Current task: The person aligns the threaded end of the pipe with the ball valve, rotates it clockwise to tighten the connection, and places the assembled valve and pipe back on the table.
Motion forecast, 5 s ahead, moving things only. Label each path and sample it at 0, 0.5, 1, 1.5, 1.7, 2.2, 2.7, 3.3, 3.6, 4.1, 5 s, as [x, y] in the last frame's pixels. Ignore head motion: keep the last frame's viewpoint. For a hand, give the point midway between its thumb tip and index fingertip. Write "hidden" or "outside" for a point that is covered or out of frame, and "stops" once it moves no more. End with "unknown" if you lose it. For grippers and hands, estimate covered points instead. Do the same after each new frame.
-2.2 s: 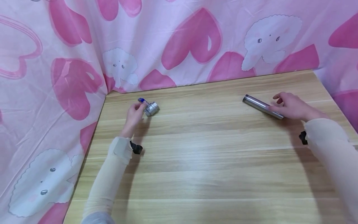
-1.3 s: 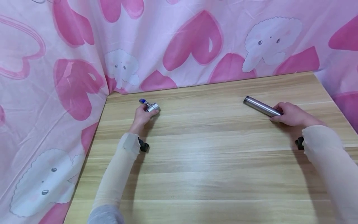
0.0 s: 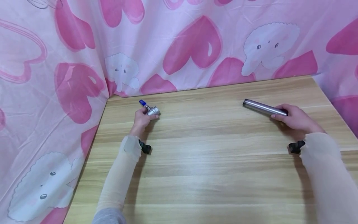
metal ball valve with blue handle: [152, 111] [151, 110] [143, 102] [144, 98] [147, 98] [156, 99] [166, 100] [168, 100] [168, 100] [171, 101] [172, 102]
threaded steel pipe: [265, 108] [266, 105] [269, 97] [267, 86] [262, 85] [250, 85] [243, 86] [227, 91] [222, 93] [215, 98] [209, 101]
left hand: [154, 112] [155, 110] [145, 101] [146, 95] [149, 94] [158, 99] [167, 98] [171, 98] [171, 99] [174, 101] [175, 102]
right hand: [274, 113] [275, 107] [282, 99] [281, 89] [275, 88] [264, 87] [256, 86] [241, 90] [236, 91] [228, 97] [222, 100]

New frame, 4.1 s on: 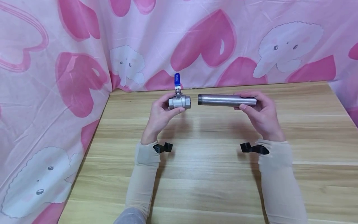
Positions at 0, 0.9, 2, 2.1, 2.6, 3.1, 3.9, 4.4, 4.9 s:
threaded steel pipe: [227, 101] [220, 103] [219, 104] stops
right hand: [243, 101] [235, 104] [233, 103] [233, 103] [234, 103] [235, 102] [234, 102] [234, 100] [231, 104]

